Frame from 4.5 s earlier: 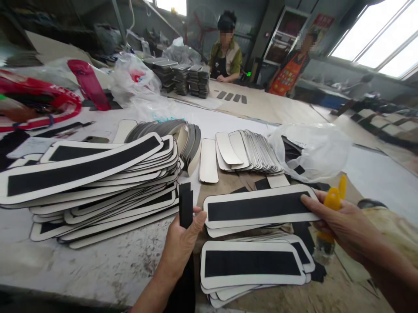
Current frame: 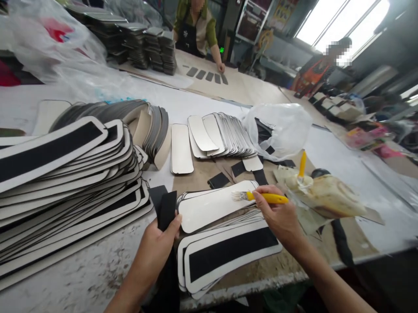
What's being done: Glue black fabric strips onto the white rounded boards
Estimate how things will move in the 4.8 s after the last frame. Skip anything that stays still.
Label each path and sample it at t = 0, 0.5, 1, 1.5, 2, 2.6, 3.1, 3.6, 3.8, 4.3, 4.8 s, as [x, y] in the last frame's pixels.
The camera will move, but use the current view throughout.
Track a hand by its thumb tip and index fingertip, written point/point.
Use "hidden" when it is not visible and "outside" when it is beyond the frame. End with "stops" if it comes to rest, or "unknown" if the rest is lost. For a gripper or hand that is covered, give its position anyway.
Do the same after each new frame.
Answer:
yellow-handled glue brush: [261, 197] [255, 206] [294, 201] [267, 205] [218, 264] [265, 301] [281, 277] [320, 260] [380, 211] [216, 200] [204, 198]
bunch of black fabric strips: [165, 210] [164, 210] [166, 210] [167, 213] [159, 264] [199, 279] outside outside [150, 269] [167, 216] [169, 213]
black fabric strip: hidden hidden hidden hidden hidden hidden [221, 288] [255, 267] [345, 208] [231, 222] [225, 215]
left hand: [183, 215]/[179, 220] [184, 215]/[179, 221] [185, 217]/[181, 221] [184, 219]/[180, 221] [189, 268]/[198, 295] [228, 301]/outside outside/[233, 305] outside [183, 273]/[181, 278] [188, 222]/[180, 224] [187, 218]/[182, 224]
right hand: [257, 194]/[256, 195] [255, 200]/[254, 203] [283, 197]/[282, 195] [254, 199]/[255, 199] [183, 260]/[197, 254] [226, 281]/[228, 275] [258, 251]/[259, 244] [315, 218]/[302, 216] [335, 194]/[323, 198] [204, 215]/[217, 214] [196, 208]/[206, 209]

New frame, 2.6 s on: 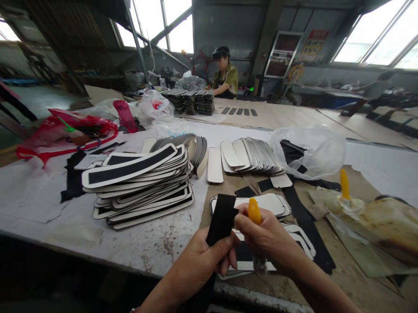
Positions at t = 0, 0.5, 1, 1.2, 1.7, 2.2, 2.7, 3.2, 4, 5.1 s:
yellow-handled glue brush: [257, 235] [268, 222] [293, 213] [343, 187] [237, 197] [230, 199] [228, 199] [283, 199] [273, 198] [304, 202]
bunch of black fabric strips: [220, 224] [220, 248] [220, 258] [193, 223] [203, 203] [204, 202] [205, 202] [204, 203] stops
black fabric strip: hidden [232, 229] [254, 222] [321, 188] [248, 214] [247, 214] [249, 216] [244, 207] [242, 208] [245, 206]
left hand: [235, 235]/[239, 259] [240, 248]/[243, 257] [237, 264]/[239, 269] [211, 229]/[210, 239] [216, 210]/[211, 212] [216, 207]/[212, 212] [219, 206]/[215, 208] [217, 207]/[209, 216] [217, 209]/[207, 218] [215, 208]/[208, 209]
right hand: [232, 213]/[237, 224] [249, 198]/[258, 209] [282, 183]/[285, 190] [308, 177]/[310, 185] [228, 206]/[238, 208] [223, 205]/[231, 208] [224, 207]/[230, 209] [273, 199]/[278, 204] [265, 198]/[272, 200] [287, 198]/[294, 203]

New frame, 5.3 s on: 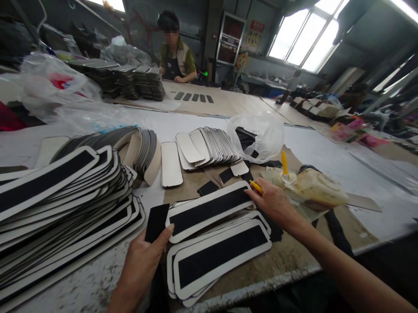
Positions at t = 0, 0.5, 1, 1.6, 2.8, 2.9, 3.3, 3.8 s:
yellow-handled glue brush: [261, 191] [267, 198] [267, 200] [266, 202] [271, 204] [270, 204] [270, 208] [279, 211]
bunch of black fabric strips: [157, 223] [143, 224] [139, 225] [140, 231] [146, 229] [146, 230] [149, 233] [144, 239]
white rounded board: [211, 210] [216, 205] [208, 207] [207, 214] [214, 216] [215, 216] [220, 217] [216, 222]
black fabric strip: [211, 210] [215, 205] [207, 207] [207, 214] [215, 216] [215, 216] [220, 217] [217, 222]
left hand: [173, 226]/[168, 225] [158, 221]/[160, 218] [159, 223]/[155, 228] [166, 229]/[156, 230] [170, 228]/[163, 231] [170, 228]/[163, 233] [173, 233]/[170, 227] [166, 237]/[157, 267]

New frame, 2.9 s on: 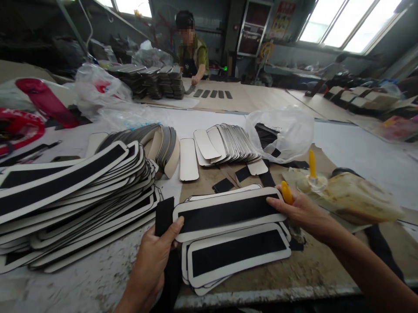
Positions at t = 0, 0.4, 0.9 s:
yellow-handled glue brush: [291, 209] [291, 213] [302, 217]
left hand: [185, 219]/[180, 223] [188, 224]/[186, 218] [182, 227]/[173, 253]
right hand: [268, 198]/[270, 201] [274, 196]/[272, 199] [280, 202]/[292, 214]

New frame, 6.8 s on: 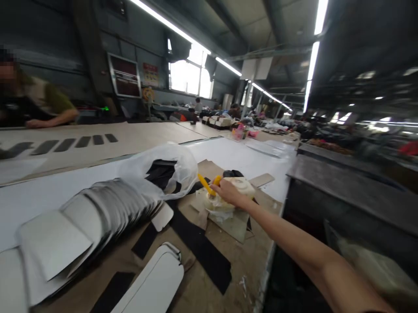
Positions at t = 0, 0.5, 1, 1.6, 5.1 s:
yellow-handled glue brush: [217, 183] [213, 188] [223, 232] outside hidden
right hand: [211, 185]/[213, 188] [210, 192]/[212, 191] [219, 224]/[219, 224] outside unknown

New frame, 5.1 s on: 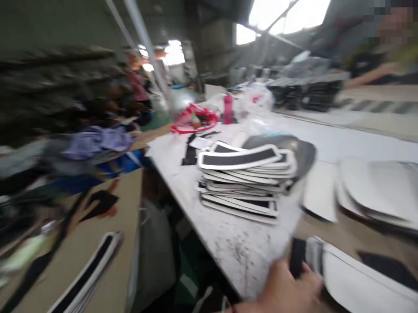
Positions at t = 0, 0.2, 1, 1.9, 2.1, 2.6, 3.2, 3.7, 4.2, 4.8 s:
yellow-handled glue brush: hidden outside [372, 278] outside outside outside hidden hidden hidden hidden
bunch of black fabric strips: [298, 258] [304, 251] [310, 253] [300, 251] [299, 251] [302, 249] [300, 247] [296, 255] [296, 262] [297, 272]
white rounded board: [372, 289] [372, 289] [372, 289] [372, 289] [372, 289] [372, 289] outside outside outside outside
left hand: [303, 254]/[302, 259] [327, 262]/[322, 275] [332, 271]/[322, 283] [322, 267]/[300, 267] [323, 268]/[297, 267] [330, 272]/[301, 265] [333, 273]/[300, 262] [322, 275]/[304, 279] [333, 301]/[315, 289] [325, 302]/[295, 295]

